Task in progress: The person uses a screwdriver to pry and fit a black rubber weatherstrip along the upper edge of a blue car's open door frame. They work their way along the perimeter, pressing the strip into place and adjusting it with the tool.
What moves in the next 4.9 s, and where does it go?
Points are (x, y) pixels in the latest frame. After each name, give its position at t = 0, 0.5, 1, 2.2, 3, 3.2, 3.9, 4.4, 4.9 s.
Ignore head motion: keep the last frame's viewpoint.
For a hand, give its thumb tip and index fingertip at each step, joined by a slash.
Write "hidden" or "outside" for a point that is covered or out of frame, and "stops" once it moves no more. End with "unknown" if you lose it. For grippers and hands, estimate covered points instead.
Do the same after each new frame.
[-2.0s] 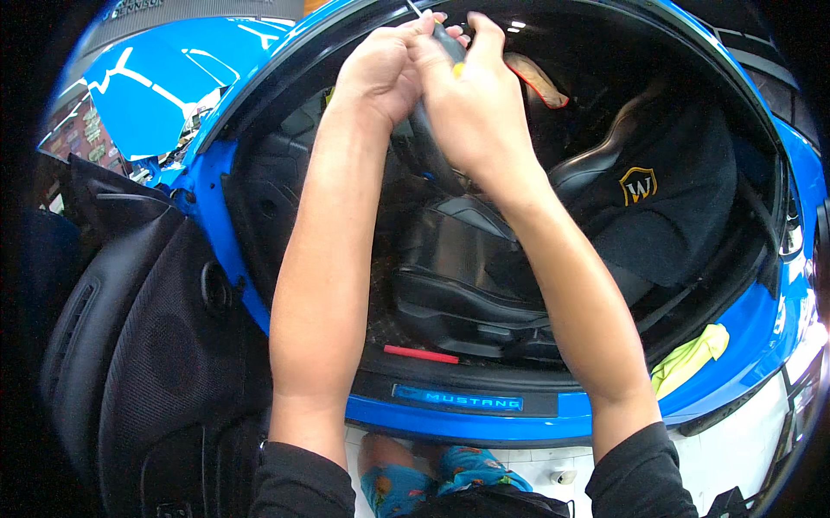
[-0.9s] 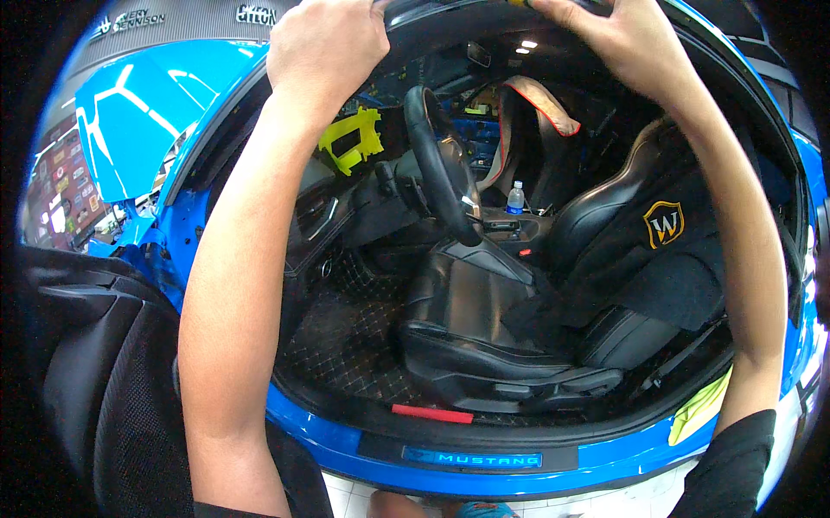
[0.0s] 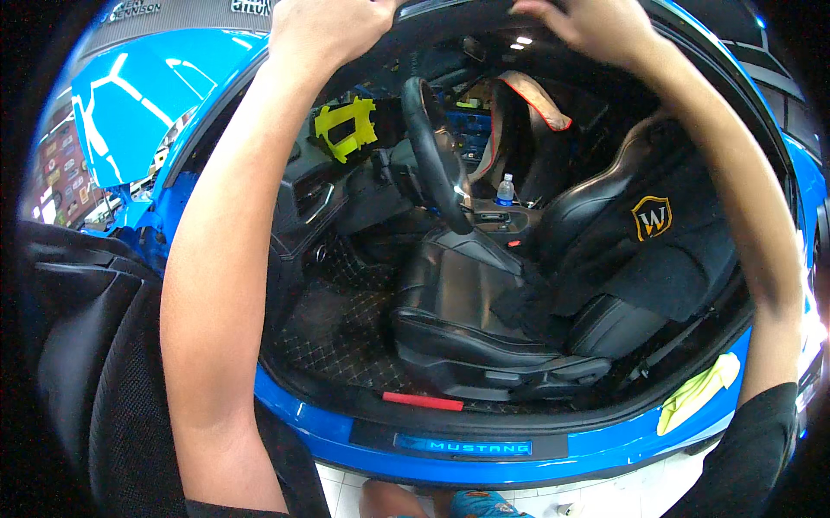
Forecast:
black and yellow screwdriver: (571, 13) (598, 20) (592, 14) hidden (609, 28) (603, 25) (550, 451) (537, 516) outside
left hand: outside outside outside outside outside outside (365, 5)/outside (333, 6)/outside outside
right hand: (521, 4)/outside outside outside outside outside outside (550, 441)/(547, 462) (546, 488)/(538, 500) outside

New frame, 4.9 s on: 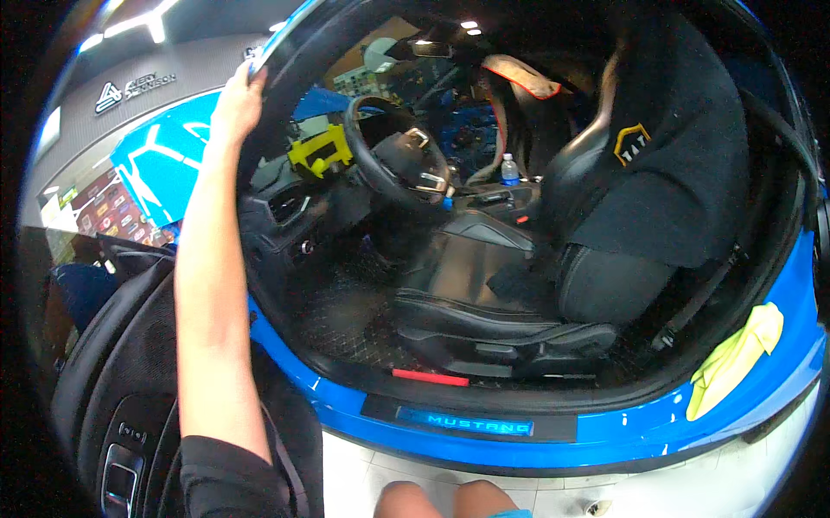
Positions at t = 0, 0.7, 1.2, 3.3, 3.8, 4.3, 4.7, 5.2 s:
black and yellow screwdriver: outside outside outside (497, 514) (496, 514) (490, 513) outside outside
left hand: (256, 71)/(247, 62) (281, 56)/(261, 56) (271, 71)/(260, 60) unknown
right hand: outside outside outside outside outside/(481, 517) outside/(481, 512) outside/(496, 515) outside/(495, 517)

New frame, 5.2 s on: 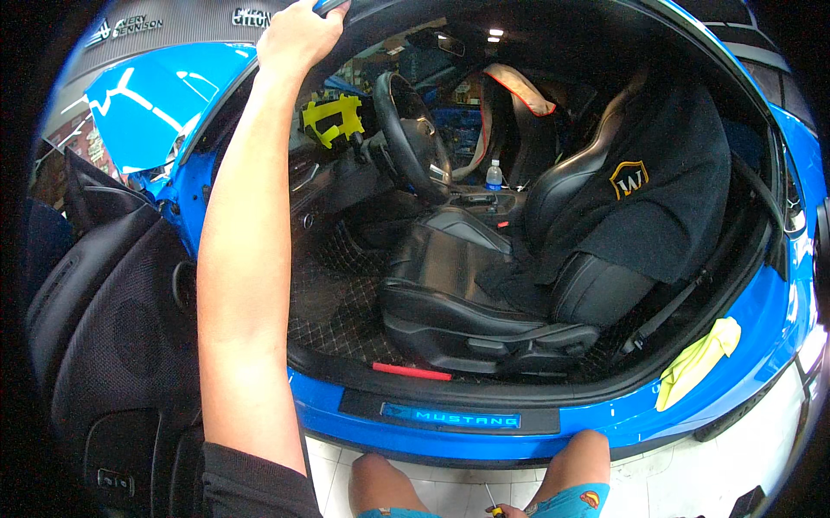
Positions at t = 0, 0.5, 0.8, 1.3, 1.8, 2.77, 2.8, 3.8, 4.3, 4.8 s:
black and yellow screwdriver: (498, 512) (496, 511) (496, 511) (496, 510) (497, 510) (496, 510) (496, 511) (496, 511) (523, 508) (566, 501)
left hand: outside (346, 3)/outside (345, 4)/outside (342, 4)/outside (343, 3)/outside (346, 5)/outside (345, 6)/outside (343, 5)/outside (338, 10)/outside (308, 59)/(308, 13)
right hand: (488, 517)/(487, 511) outside/(486, 511) outside/(486, 511) outside/(487, 511) outside/(486, 512) outside/(487, 514) outside/(487, 514) outside/(487, 513) outside outside

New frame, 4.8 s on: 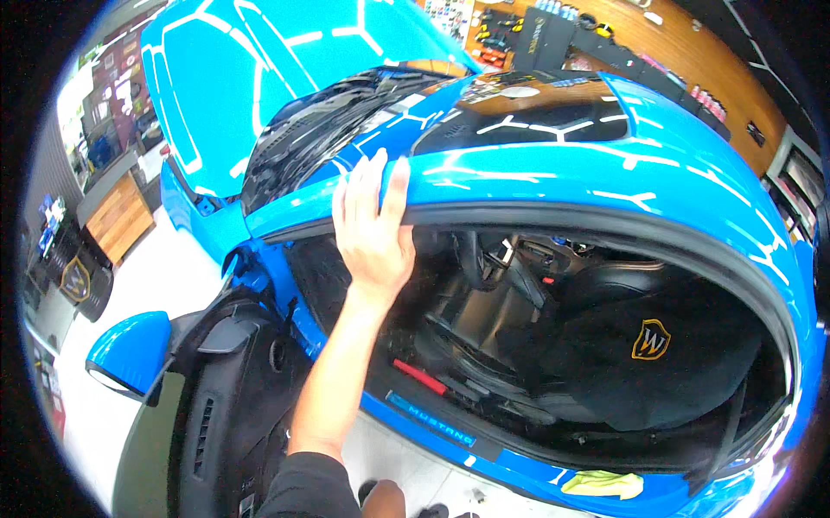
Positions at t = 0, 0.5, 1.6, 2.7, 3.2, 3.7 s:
black and yellow screwdriver: (458, 515) outside outside outside outside (474, 513)
left hand: (397, 209)/(401, 157) (344, 271)/(337, 246) (304, 228)/(328, 221) (414, 207)/(445, 217) (419, 216)/(444, 213) (426, 235)/(448, 229)
right hand: outside outside outside outside outside outside/(472, 507)

